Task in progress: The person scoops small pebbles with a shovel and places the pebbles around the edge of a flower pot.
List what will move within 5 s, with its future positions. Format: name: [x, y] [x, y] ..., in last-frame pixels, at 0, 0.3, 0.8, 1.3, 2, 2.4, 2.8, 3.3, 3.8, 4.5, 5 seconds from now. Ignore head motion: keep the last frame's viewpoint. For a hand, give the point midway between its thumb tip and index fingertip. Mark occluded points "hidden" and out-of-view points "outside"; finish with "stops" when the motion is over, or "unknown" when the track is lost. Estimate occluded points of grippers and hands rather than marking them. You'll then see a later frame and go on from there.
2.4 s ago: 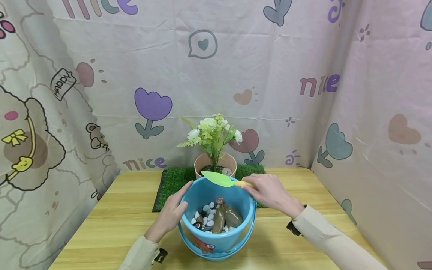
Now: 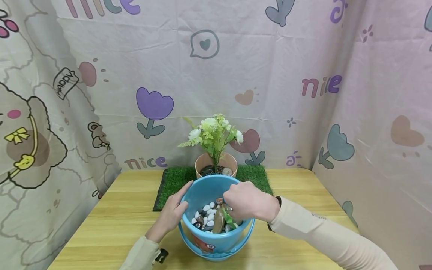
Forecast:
green toy shovel with yellow handle: [229, 216] [227, 217] [226, 221] [230, 210] [232, 215] [234, 212] [233, 211] [233, 207] [230, 205] [227, 199] [226, 196]
large gray-brown oval stone: hidden hidden hidden hidden hidden hidden hidden [229, 203] [224, 199] [216, 195] [211, 193]
right hand: [230, 208] [228, 210] [227, 213] [232, 201] [234, 207] [237, 207] [236, 206] [239, 204] [241, 205] [237, 201] [235, 197]

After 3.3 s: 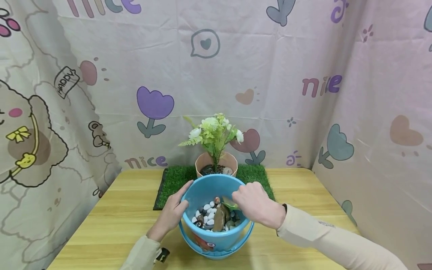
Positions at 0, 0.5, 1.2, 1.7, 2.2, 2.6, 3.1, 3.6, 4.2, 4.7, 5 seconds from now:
green toy shovel with yellow handle: [234, 206] [231, 204] [228, 198] [226, 195] [225, 193] [224, 194] [223, 193] [222, 194] [223, 193] [226, 192] [230, 184]
large gray-brown oval stone: [229, 202] [224, 198] [216, 194] [211, 192] [209, 191] [208, 191] [206, 190] [205, 190] [205, 189] [207, 188] [212, 180]
right hand: [239, 202] [241, 204] [237, 200] [235, 196] [232, 193] [232, 194] [231, 194] [230, 195] [232, 194] [235, 192] [239, 185]

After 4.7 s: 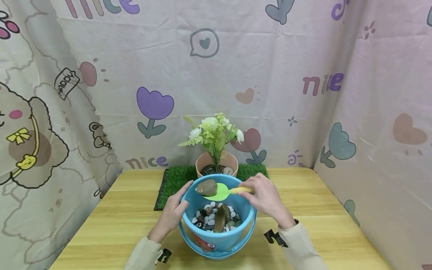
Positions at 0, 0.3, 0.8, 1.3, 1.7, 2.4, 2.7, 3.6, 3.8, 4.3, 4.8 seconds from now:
green toy shovel with yellow handle: [226, 192] [230, 184] [233, 171] [232, 167] [229, 170] [228, 165] [229, 167] [220, 159] [222, 162] [230, 159] [230, 158]
large gray-brown oval stone: [207, 188] [211, 180] [216, 168] [216, 164] [214, 171] [208, 172] stops
right hand: [235, 192] [239, 185] [242, 173] [238, 169] [234, 168] [232, 165] [234, 165] [225, 157] [225, 157] [237, 155] [239, 156]

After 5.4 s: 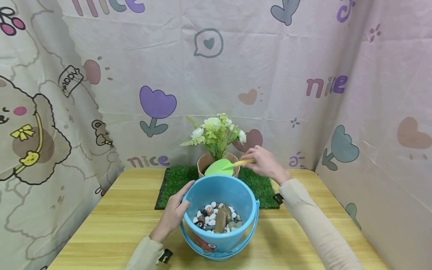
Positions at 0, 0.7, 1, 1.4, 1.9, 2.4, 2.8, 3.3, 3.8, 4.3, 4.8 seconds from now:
green toy shovel with yellow handle: [230, 167] [235, 165] [230, 165] [226, 165] [230, 157] [234, 170] [234, 181] [235, 194] [238, 202] [240, 213] [238, 206]
right hand: [238, 163] [242, 164] [237, 165] [234, 164] [240, 159] [245, 173] [246, 183] [245, 193] [244, 199] [244, 206] [245, 202]

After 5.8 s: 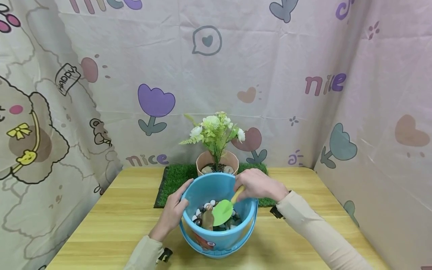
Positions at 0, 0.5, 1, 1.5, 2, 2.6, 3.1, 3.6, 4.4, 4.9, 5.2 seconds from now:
green toy shovel with yellow handle: [228, 206] [219, 209] [217, 208] [218, 198] [220, 197] [221, 197] [222, 197] [223, 195] [228, 193] [234, 189] [239, 183]
long tan stone: [208, 221] [205, 220] [201, 220] [199, 210] [200, 207] [200, 203] [200, 201] [201, 197] [205, 195] [211, 190] [216, 183]
small dark red pebble: [198, 222] [195, 220] [194, 217] [193, 204] [195, 200] [196, 197] [197, 194] [199, 189] [203, 185] [209, 181] [214, 174]
right hand: [232, 202] [223, 204] [221, 204] [224, 195] [226, 194] [228, 197] [229, 197] [231, 196] [237, 195] [244, 191] [249, 185]

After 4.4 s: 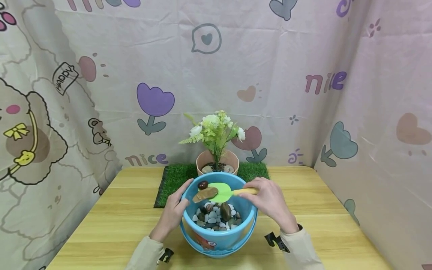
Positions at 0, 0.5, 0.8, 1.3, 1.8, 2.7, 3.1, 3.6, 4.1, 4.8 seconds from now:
green toy shovel with yellow handle: [228, 193] [235, 189] [240, 182] [244, 172] [245, 167] [248, 166] [244, 162] [238, 153] [236, 152] [234, 161]
long tan stone: [205, 195] [212, 190] [217, 182] [223, 171] [225, 167] [224, 166] [224, 166] [224, 166] [224, 166] hidden
small dark red pebble: [203, 185] [209, 180] [214, 173] [221, 163] [225, 161] hidden hidden hidden hidden hidden
right hand: [238, 195] [245, 191] [249, 185] [252, 173] [250, 169] [253, 168] [247, 164] [241, 153] [237, 152] [233, 160]

